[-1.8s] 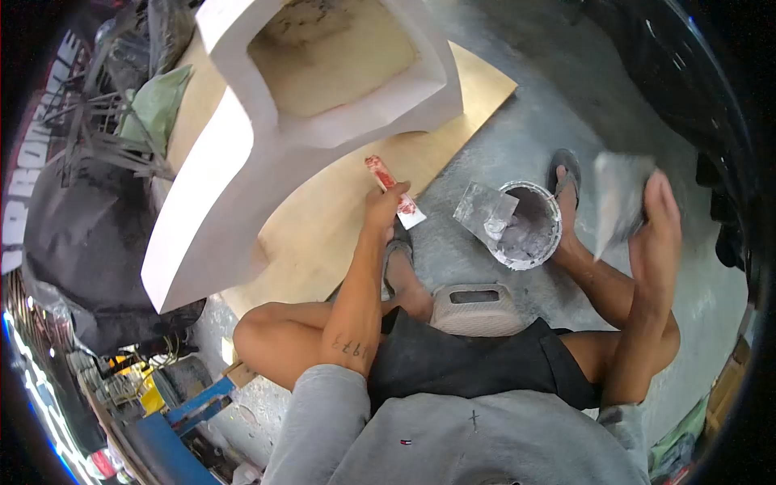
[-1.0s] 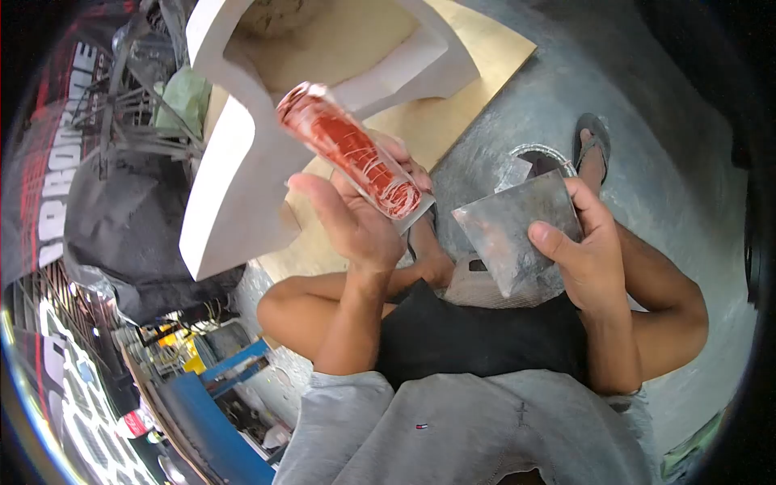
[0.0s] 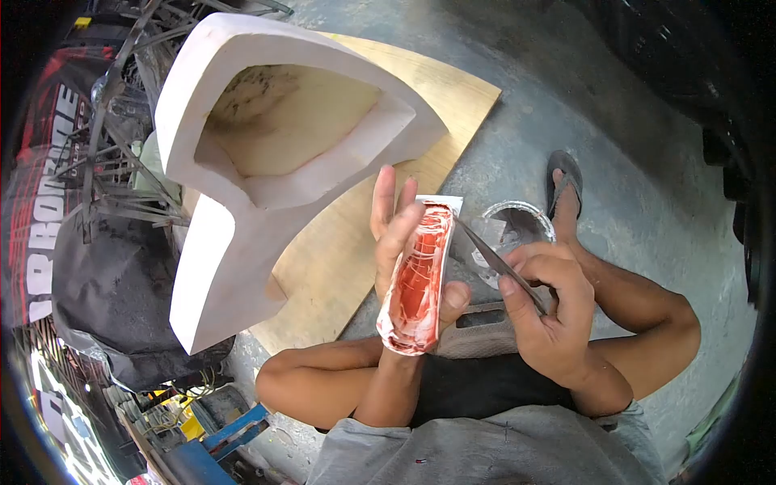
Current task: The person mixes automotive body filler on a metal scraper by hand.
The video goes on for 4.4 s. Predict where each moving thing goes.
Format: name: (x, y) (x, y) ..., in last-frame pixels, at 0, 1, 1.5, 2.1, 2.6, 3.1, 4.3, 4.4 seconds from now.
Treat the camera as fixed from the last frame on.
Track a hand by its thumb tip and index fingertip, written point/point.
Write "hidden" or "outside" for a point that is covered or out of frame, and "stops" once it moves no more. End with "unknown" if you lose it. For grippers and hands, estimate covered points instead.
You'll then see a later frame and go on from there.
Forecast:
cut-open white tube of red hardener: (420, 274) (349, 288) (402, 284) (357, 268) (332, 269) (311, 280) (369, 291) (367, 294)
gray metal scraper blade: (497, 264) (382, 288) (403, 295) (372, 325) (361, 317) (357, 314) (393, 281) (400, 276)
left hand: (469, 299)/(404, 195) (350, 273)/(296, 233) (373, 264)/(373, 231) (305, 265)/(336, 244) (285, 286)/(320, 248) (280, 299)/(305, 260) (298, 262)/(336, 241) (300, 261)/(332, 247)
right hand: (507, 284)/(520, 268) (392, 298)/(375, 282) (412, 303)/(388, 286) (379, 349)/(356, 328) (369, 336)/(341, 314) (361, 326)/(336, 313) (411, 278)/(399, 263) (424, 278)/(408, 261)

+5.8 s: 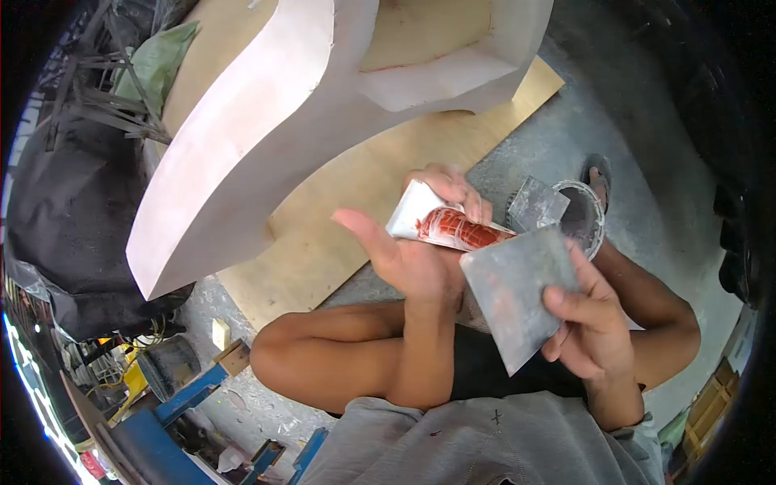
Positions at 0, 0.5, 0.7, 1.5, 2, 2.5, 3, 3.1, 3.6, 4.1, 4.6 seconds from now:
cut-open white tube of red hardener: (451, 227) (463, 231) (471, 227) (444, 245) (447, 244) (431, 226) (453, 245) (451, 244) (442, 235) hidden hidden
gray metal scraper blade: (521, 291) (499, 292) (506, 293) (551, 286) (495, 263) (496, 239) (512, 240) (512, 240) (633, 213) (583, 237) (581, 233)
left hand: (331, 219)/(449, 196) (359, 227)/(447, 216) (383, 241)/(469, 213) (350, 197)/(396, 203) (347, 226)/(427, 225) (347, 208)/(450, 208) (339, 213)/(452, 204) (337, 216)/(447, 199) (320, 217)/(400, 190) (506, 179)/(510, 199) (525, 188)/(515, 205)
right hand: (555, 288)/(540, 238) (532, 287)/(505, 247) (537, 285)/(518, 244) (571, 296)/(578, 243) (518, 276)/(512, 248) (513, 235)/(508, 211) (536, 232)/(519, 200) (537, 235)/(523, 202) (642, 230)/(643, 204) (597, 260)/(574, 234) (591, 256)/(567, 234)

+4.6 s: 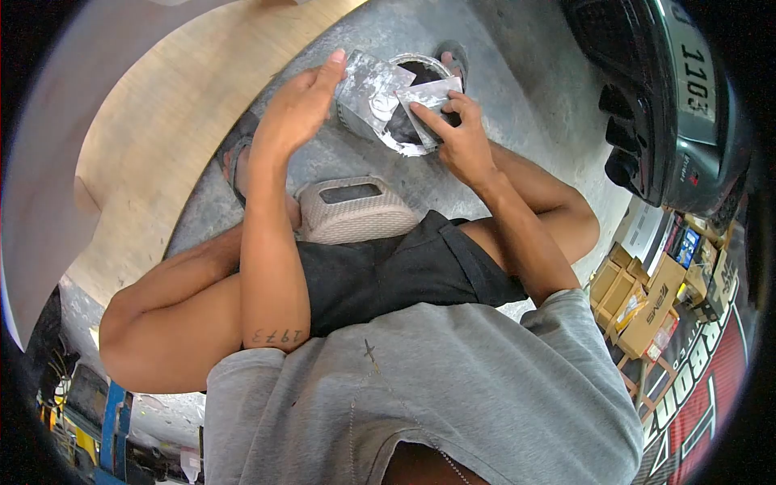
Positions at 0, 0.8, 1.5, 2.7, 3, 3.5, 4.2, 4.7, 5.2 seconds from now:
cut-open white tube of red hardener: hidden (260, 106) (198, 117) (239, 139) (250, 142) (264, 145) (270, 160) (288, 154) (299, 143)
gray metal scraper blade: (432, 109) (428, 114) (342, 107) (416, 114) (415, 103) (435, 75) (435, 58) (427, 39) (482, 78)
left hand: (344, 53)/(338, 84) (133, 61)/(262, 42) (71, 186)/(204, 54) (78, 116)/(236, 65) (107, 93)/(228, 65) (122, 85)/(216, 47) (169, 59)/(266, 57) (186, 49)/(290, 65) (144, 46)/(316, 59)
right hand: (449, 135)/(414, 110) (446, 140)/(447, 79) (326, 149)/(336, 99) (404, 143)/(418, 83) (384, 142)/(421, 83) (387, 137)/(437, 72) (437, 94)/(439, 51) (432, 45)/(422, 12) (497, 104)/(483, 56)

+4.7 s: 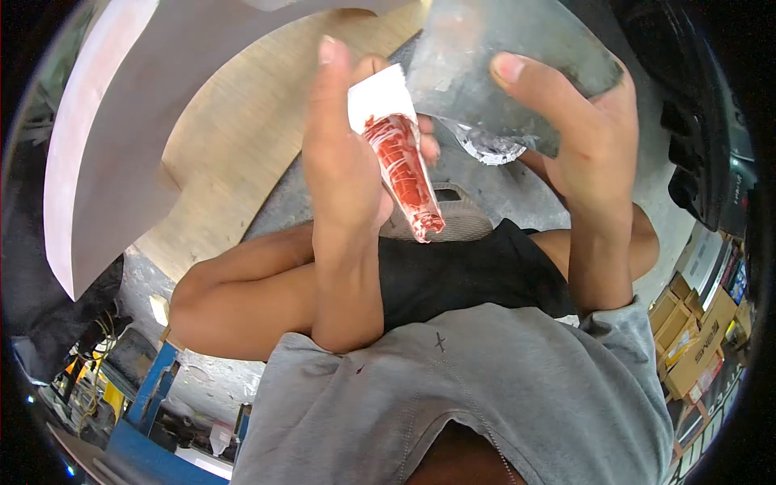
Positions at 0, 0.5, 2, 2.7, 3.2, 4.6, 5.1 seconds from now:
cut-open white tube of red hardener: (396, 150) (407, 142) (439, 92) (468, 117) (496, 118) (535, 127) (481, 93)
gray metal scraper blade: (509, 67) (552, 99) (550, 63) (503, 178) (500, 176) (516, 174) (493, 158)
left hand: (308, 53)/(396, 77) (267, 45)/(419, 75) (324, 56)/(423, 54) (283, 61)/(471, 92) (355, 65)/(502, 126) (355, 94)/(434, 187) (293, 91)/(409, 143)
right hand: (513, 72)/(503, 43) (564, 121)/(552, 80) (564, 77)/(551, 52) (511, 177)/(488, 146) (501, 176)/(487, 143) (481, 195)/(476, 162) (475, 170)/(476, 145)

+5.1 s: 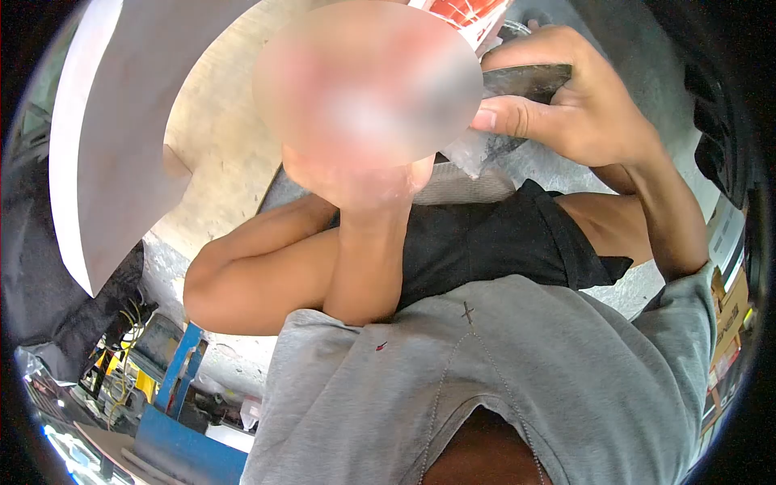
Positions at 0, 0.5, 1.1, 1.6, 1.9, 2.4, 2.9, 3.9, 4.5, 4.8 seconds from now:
cut-open white tube of red hardener: (458, 18) (476, 27) (537, 51) (539, 63) (553, 35) (558, 70) (558, 22) outside (426, 17) (407, 45)
gray metal scraper blade: (497, 103) (489, 113) (482, 107) (474, 92) (468, 82) (484, 87) (502, 93) (466, 68) (439, 59) (450, 82)
left hand: (247, 52)/(378, 84) (270, 28)/(381, 32) (281, 18)/outside (396, 15)/outside (421, 23)/(450, 7) (324, 48)/(417, 18) (357, 35)/(409, 5) (298, 19)/(362, 7) (327, 9)/(376, 20) (313, 14)/(377, 47)
right hand: (476, 117)/(477, 90) (470, 128)/(463, 96) (513, 132)/(488, 96) (503, 124)/(494, 100) (519, 110)/(516, 87) (521, 156)/(508, 101) (548, 133)/(531, 86) (466, 76)/(463, 53) (433, 72)/(423, 44) (439, 68)/(437, 43)

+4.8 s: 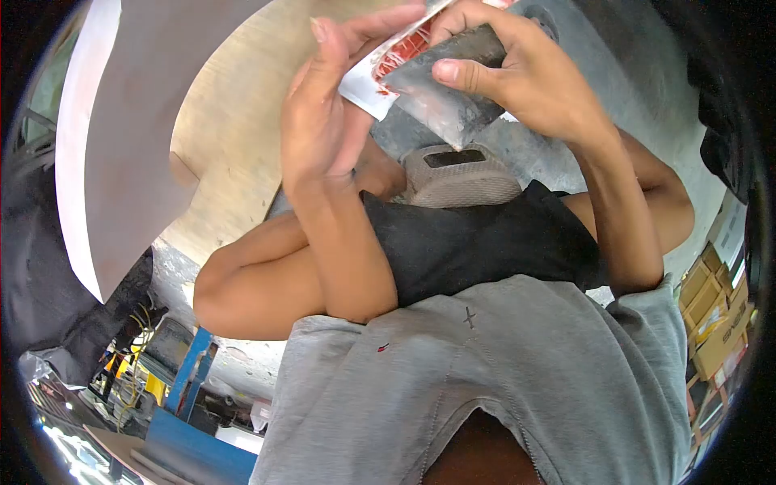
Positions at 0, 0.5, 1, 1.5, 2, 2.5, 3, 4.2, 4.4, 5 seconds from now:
cut-open white tube of red hardener: (406, 51) (409, 52) (429, 50) (419, 37) (476, 3) (505, 27) (482, 4) (389, 23) outside outside
gray metal scraper blade: (451, 87) (444, 97) (453, 111) (505, 84) (504, 53) (509, 65) (500, 38) (478, 3) (507, 15) outside
left hand: (310, 23)/(376, 54) (303, 22)/(370, 71) (262, 52)/(364, 77) (253, 56)/(348, 69) (342, 14)/(377, 32) (436, 35)/(410, 30) (408, 28)/(402, 19) (371, 28)/(363, 12) (362, 22)/(348, 9) (353, 17)/(340, 4)
right hand: (439, 73)/(437, 47) (438, 78)/(436, 55) (449, 102)/(451, 74) (513, 65)/(514, 54) (534, 40)/(515, 18) (509, 80)/(512, 45) (519, 47)/(520, 23) outside outside outside

